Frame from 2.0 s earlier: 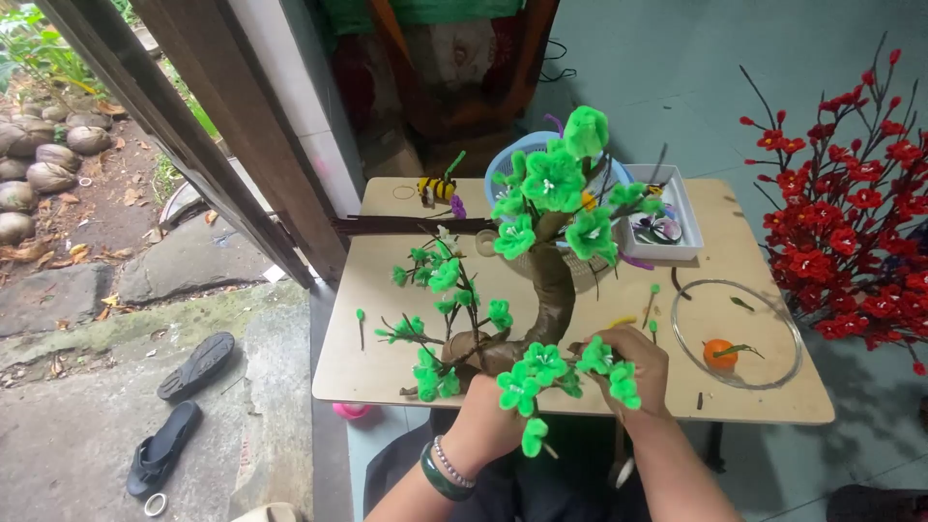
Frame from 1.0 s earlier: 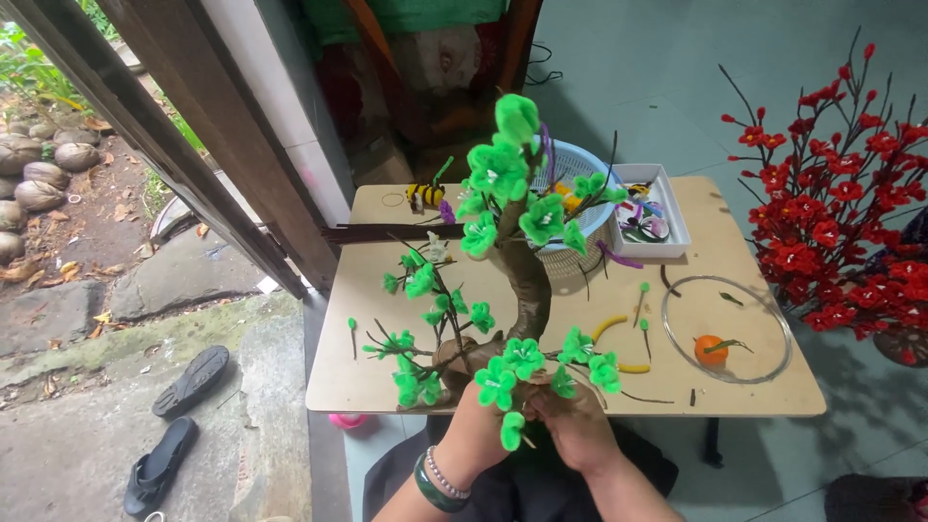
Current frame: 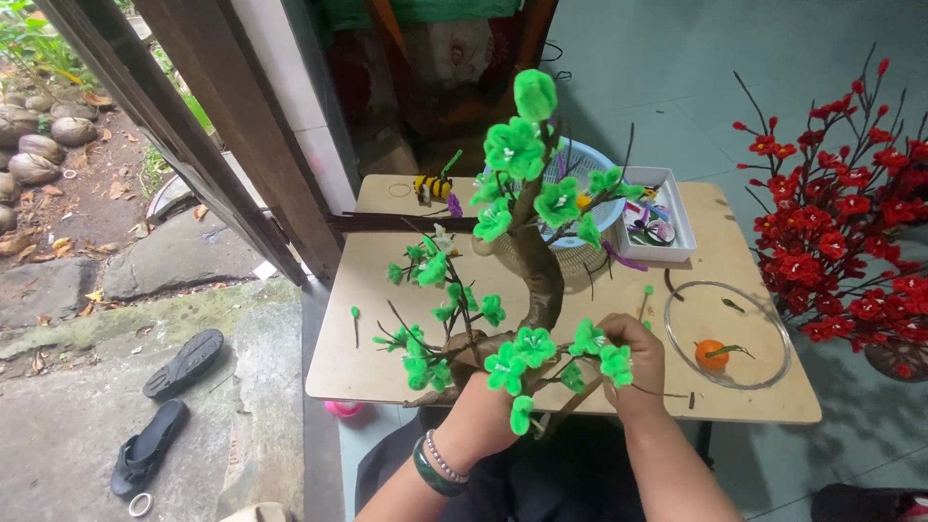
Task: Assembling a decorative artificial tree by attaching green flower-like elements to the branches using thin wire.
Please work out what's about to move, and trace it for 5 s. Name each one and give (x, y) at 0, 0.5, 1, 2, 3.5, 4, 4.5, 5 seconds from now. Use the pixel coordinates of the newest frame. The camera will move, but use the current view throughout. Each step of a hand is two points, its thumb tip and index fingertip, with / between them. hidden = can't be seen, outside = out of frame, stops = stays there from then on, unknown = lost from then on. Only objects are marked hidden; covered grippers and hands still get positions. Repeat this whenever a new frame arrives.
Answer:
roll of brown floral tape: hidden hidden hidden hidden hidden hidden (528, 444) (505, 456)
right hand: (592, 345)/(597, 342) (561, 435)/(561, 433) (553, 385)/(547, 380) (550, 352)/(553, 345) (542, 389)/(530, 379) (542, 369)/(551, 351) (589, 371)/(589, 355) (523, 432)/(518, 416)

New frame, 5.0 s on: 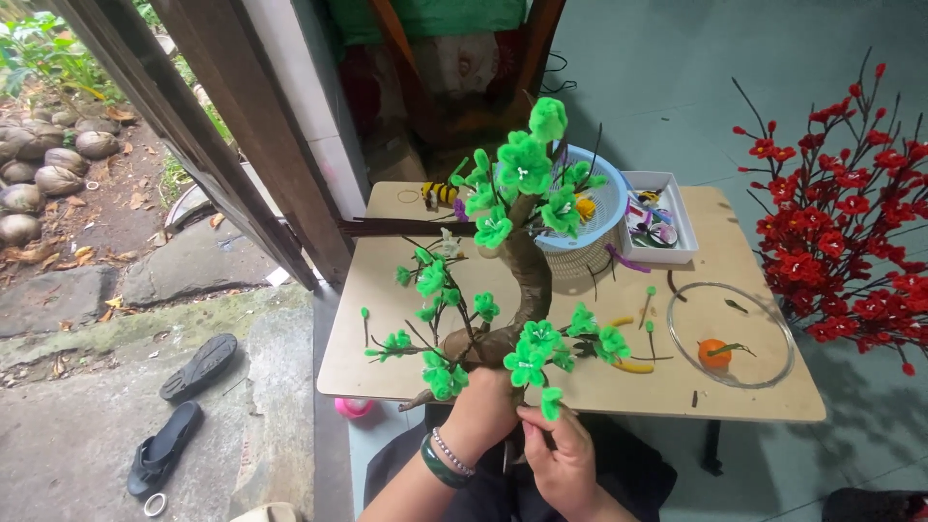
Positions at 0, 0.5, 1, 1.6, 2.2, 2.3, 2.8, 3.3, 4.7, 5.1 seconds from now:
artificial tree with green flowers: (531, 273) (532, 279) (516, 290) (524, 289) stops
roll of brown floral tape: (509, 455) (525, 467) stops
wire stem with green bud: (651, 338) (651, 338) (651, 338) (597, 335) hidden hidden hidden hidden (565, 387) (565, 397)
left hand: (514, 396)/(519, 392) (518, 391)/(525, 382) (522, 384)/(525, 373) (503, 391)/(511, 387) (505, 398)/(509, 394) (506, 397)/(505, 400) (509, 394)/(505, 395) (511, 396)/(512, 392) (505, 393)/(504, 395) (506, 394)/(504, 398)
right hand: (525, 430)/(520, 414) (550, 444)/(544, 432) (639, 373)/(637, 367) (595, 346)/(594, 333) (558, 365)/(549, 352) (575, 350)/(555, 351) (558, 387)/(538, 369) (558, 390)/(551, 375) (554, 395)/(546, 383) (552, 394)/(549, 387)

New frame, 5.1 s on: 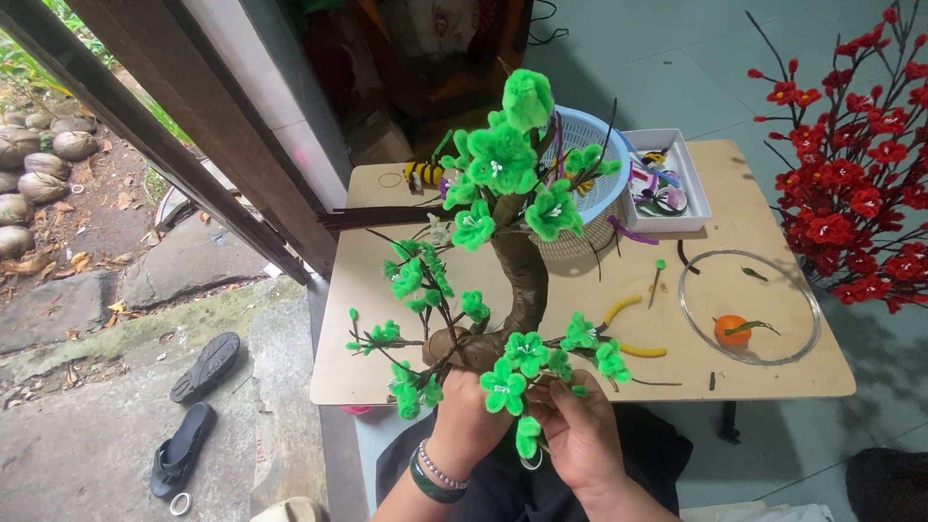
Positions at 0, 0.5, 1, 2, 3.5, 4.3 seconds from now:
artificial tree with green flowers: (523, 270) (528, 273) (520, 272) (505, 280) stops
thin brown wire twig: (596, 261) (596, 261) (596, 261) (601, 264) hidden (525, 392)
left hand: (509, 390)/(506, 396) (498, 401)/(503, 399) (503, 397)/(505, 400) (494, 388)/(509, 377) (495, 401)/(499, 398) (499, 390)/(512, 368)
right hand: (559, 386)/(556, 378) (555, 368)/(550, 354) (558, 367)/(546, 353) (608, 294)/(602, 284) (565, 349)/(547, 344) (528, 416)/(518, 414)

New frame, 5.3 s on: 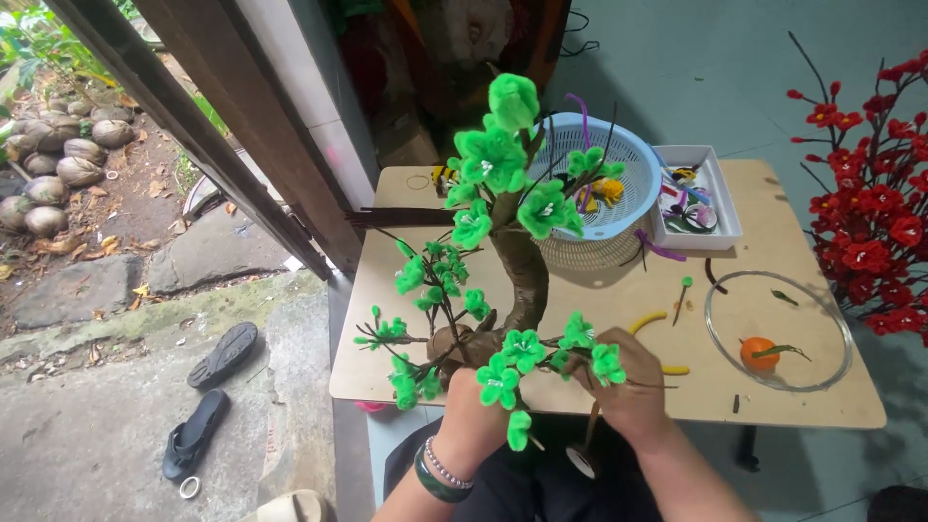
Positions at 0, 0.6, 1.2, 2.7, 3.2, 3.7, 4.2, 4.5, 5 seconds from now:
artificial tree with green flowers: (526, 271) (528, 273) (527, 269) (541, 270) (526, 266) (519, 267) (532, 267) (519, 266) (507, 260)
roll of brown floral tape: (580, 461) (582, 423) hidden hidden hidden (531, 467) (554, 482) (544, 482) (539, 477)
left hand: (513, 393)/(510, 390) (519, 403)/(516, 402) (513, 382)/(523, 376) (518, 392)/(526, 388) (521, 382)/(523, 385) (522, 387)/(525, 381) (522, 391)/(523, 389) (524, 397)/(525, 379) (519, 390)/(529, 372)
right hand: (576, 371)/(585, 364) (544, 379)/(568, 359) (549, 383)/(537, 364) (585, 354)/(569, 335) (580, 361)/(578, 347) (544, 402)/(537, 403) (572, 417)/(569, 417) (544, 394)/(542, 385) (571, 371)/(521, 385)

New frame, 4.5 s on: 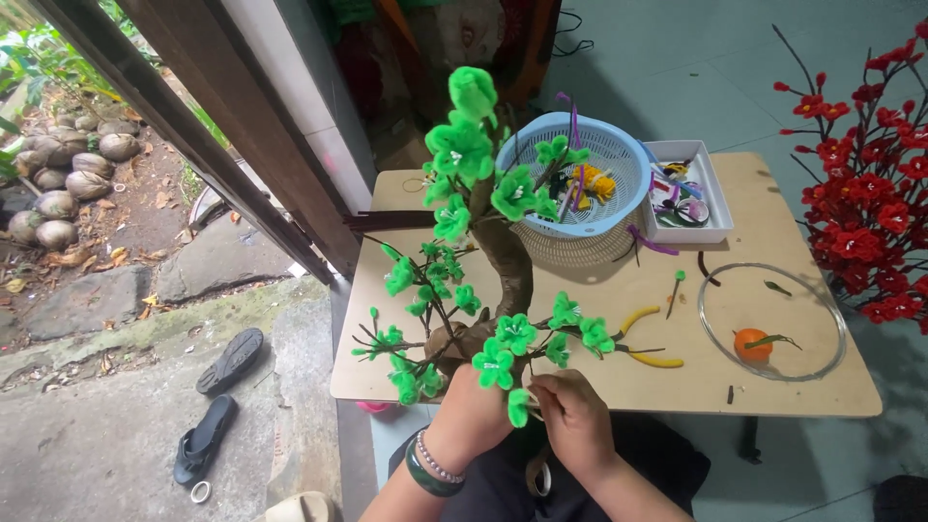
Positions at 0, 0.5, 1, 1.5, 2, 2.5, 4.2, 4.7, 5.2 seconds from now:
artificial tree with green flowers: (510, 264) (498, 258) (527, 278) (520, 268) (533, 268) (542, 264) (484, 261) (493, 270) (514, 280)
roll of brown floral tape: (539, 476) (535, 472) (541, 480) (549, 445) (558, 402) hidden (569, 447) (544, 503) (546, 463)
left hand: (518, 392)/(518, 375) (513, 385)/(522, 367) (506, 393)/(504, 389) (501, 390)/(505, 391) (495, 396)/(492, 397) (509, 397)/(518, 398) (503, 364)/(503, 355) (493, 389)/(503, 372) (486, 404)/(486, 404)
right hand: (538, 390)/(535, 380) (564, 367)/(516, 382) (534, 348)/(539, 349) (549, 350)/(536, 348) (618, 324)/(565, 273) (588, 404)/(566, 376) (510, 518)/(524, 487) (553, 380)/(540, 378) (553, 308)/(517, 333)

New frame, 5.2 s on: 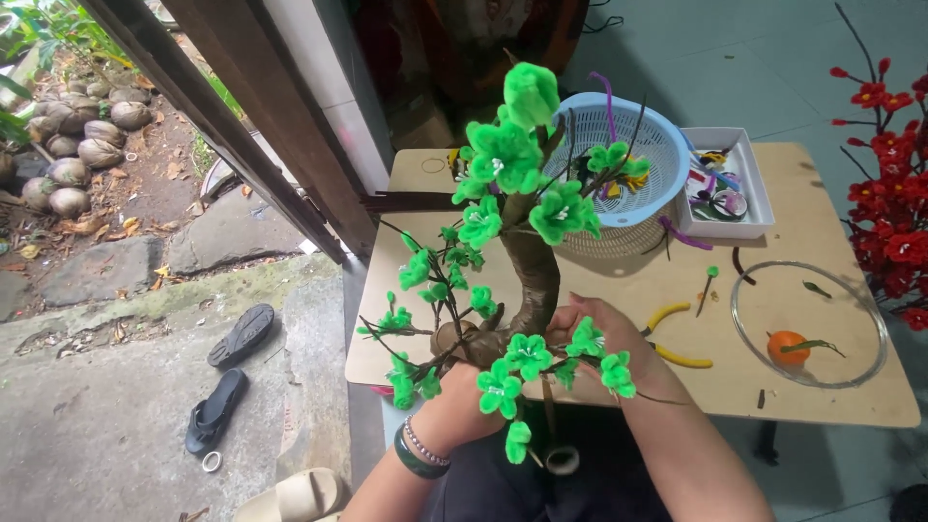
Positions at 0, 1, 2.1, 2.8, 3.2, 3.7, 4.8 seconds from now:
artificial tree with green flowers: (535, 270) (528, 258) (553, 254) (533, 258) (538, 255) (520, 254) (532, 257)
left hand: (501, 396)/(501, 396) (516, 380)/(521, 378) (527, 379)/(536, 376) (521, 373)/(529, 355) (524, 377)/(527, 371) (521, 368)/(523, 359) (512, 377)/(519, 368)
right hand: (575, 301)/(536, 325) (666, 295)/(550, 286) (606, 343)/(611, 337) (569, 341)/(577, 311) (599, 383)/(603, 363) (546, 384)/(554, 360) (546, 383)/(526, 362)

